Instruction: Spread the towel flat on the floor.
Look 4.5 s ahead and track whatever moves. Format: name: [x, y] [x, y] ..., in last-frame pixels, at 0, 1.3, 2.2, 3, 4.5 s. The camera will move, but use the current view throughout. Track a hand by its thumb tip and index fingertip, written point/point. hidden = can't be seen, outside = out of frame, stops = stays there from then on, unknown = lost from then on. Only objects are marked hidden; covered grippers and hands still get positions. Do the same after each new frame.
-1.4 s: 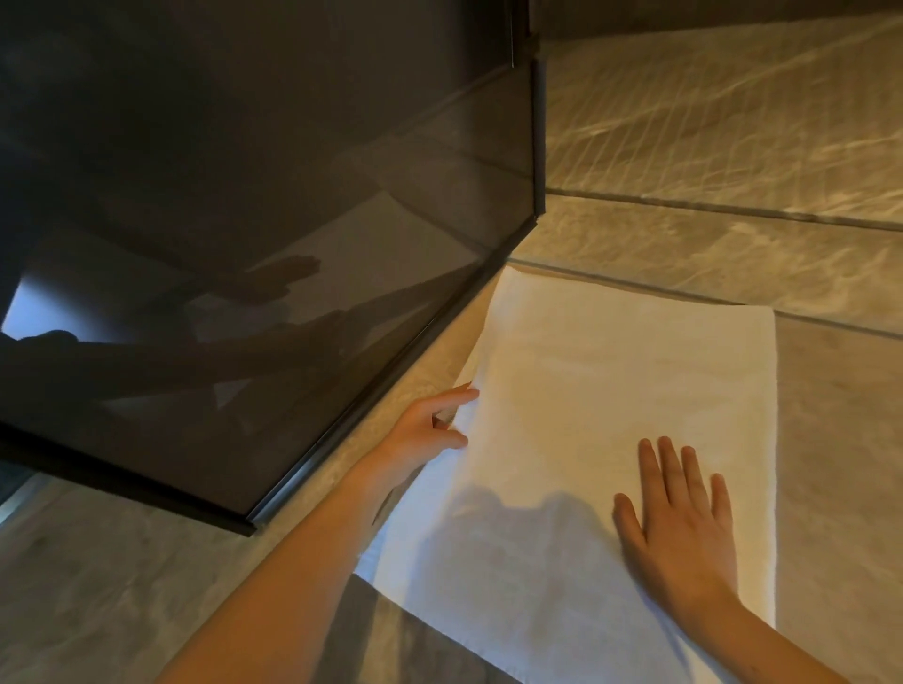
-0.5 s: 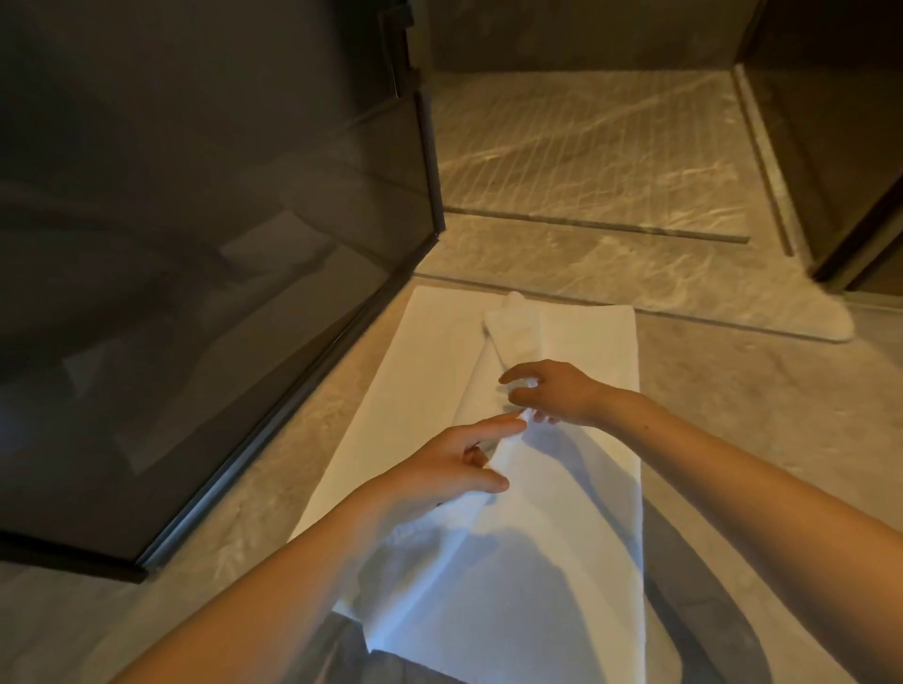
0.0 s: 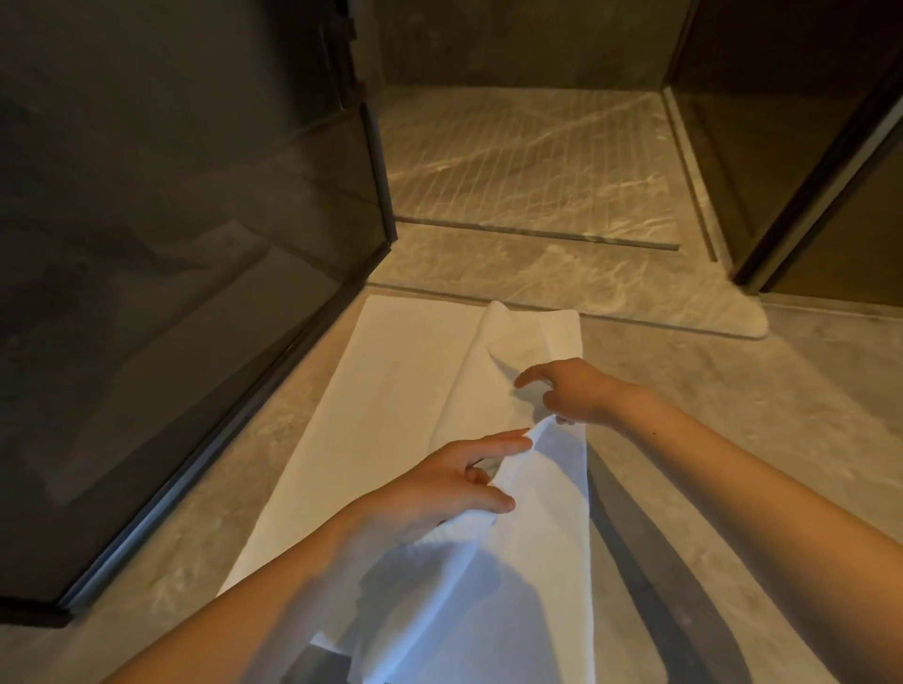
white towel: [444, 487] [598, 466] [570, 484] [576, 494] [585, 468]
left hand: [514, 500]/[536, 440] outside [739, 484]/[755, 452] [608, 484]/[608, 437] [769, 604]/[775, 544]
right hand: [550, 393]/[513, 382] outside [814, 479]/[813, 440] [655, 503]/[664, 457] [828, 626]/[831, 570]

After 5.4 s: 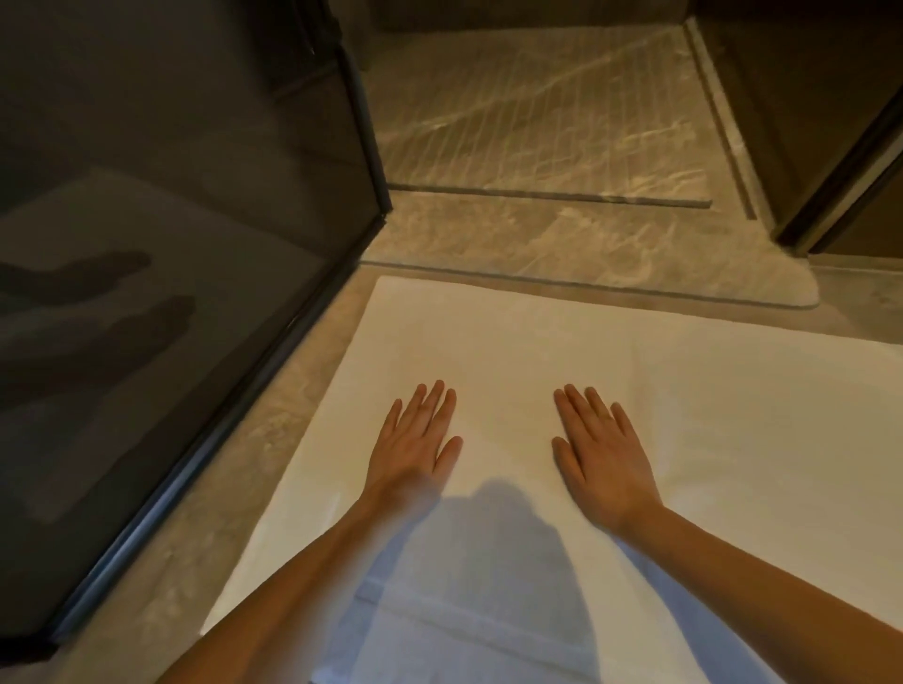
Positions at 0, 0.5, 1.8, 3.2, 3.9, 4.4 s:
left hand: [455, 436]/[450, 389] [484, 385]/[475, 342] [452, 378]/[447, 337] [383, 448]/[373, 405] [481, 565]/[472, 502] [281, 589]/[265, 530]
right hand: [561, 437]/[564, 392] [534, 360]/[541, 321] [531, 358]/[541, 321] [525, 447]/[523, 397] [494, 501]/[492, 447] [496, 513]/[494, 455]

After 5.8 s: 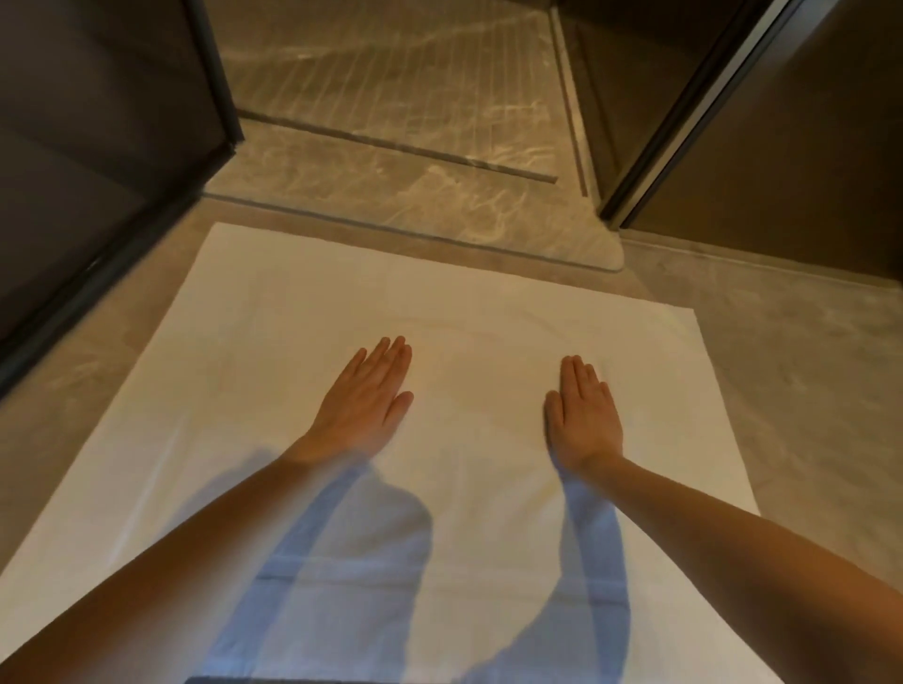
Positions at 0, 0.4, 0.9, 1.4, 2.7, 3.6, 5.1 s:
left hand: [407, 386]/[402, 341] [324, 504]/[325, 445] [327, 497]/[329, 440] [332, 524]/[338, 462] [400, 348]/[400, 311] [418, 331]/[411, 291] [498, 324]/[497, 292]
right hand: [558, 389]/[572, 355] [323, 467]/[340, 411] [550, 525]/[578, 486] [399, 527]/[421, 469] [428, 322]/[430, 289] [534, 307]/[549, 281] [654, 387]/[670, 360]

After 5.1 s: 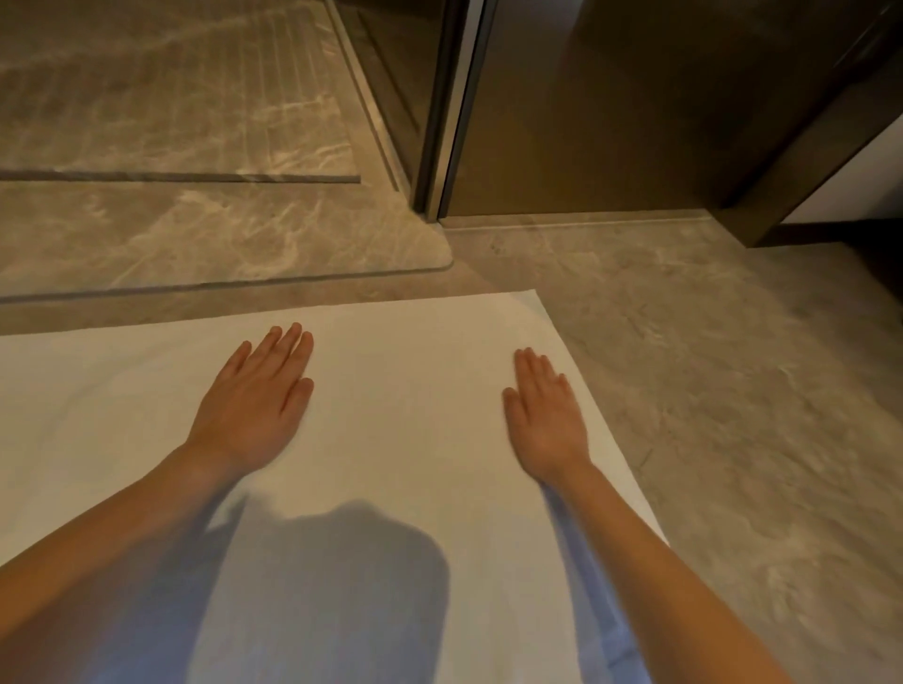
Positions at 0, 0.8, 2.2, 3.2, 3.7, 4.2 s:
left hand: [304, 378]/[301, 334] [349, 488]/[353, 437] [388, 602]/[388, 520] [236, 650]/[212, 563] [229, 640]/[195, 558] outside
right hand: [513, 390]/[523, 353] [373, 478]/[384, 422] [634, 587]/[648, 531] [313, 576]/[324, 500] [313, 577]/[327, 496] [242, 425]/[295, 323]

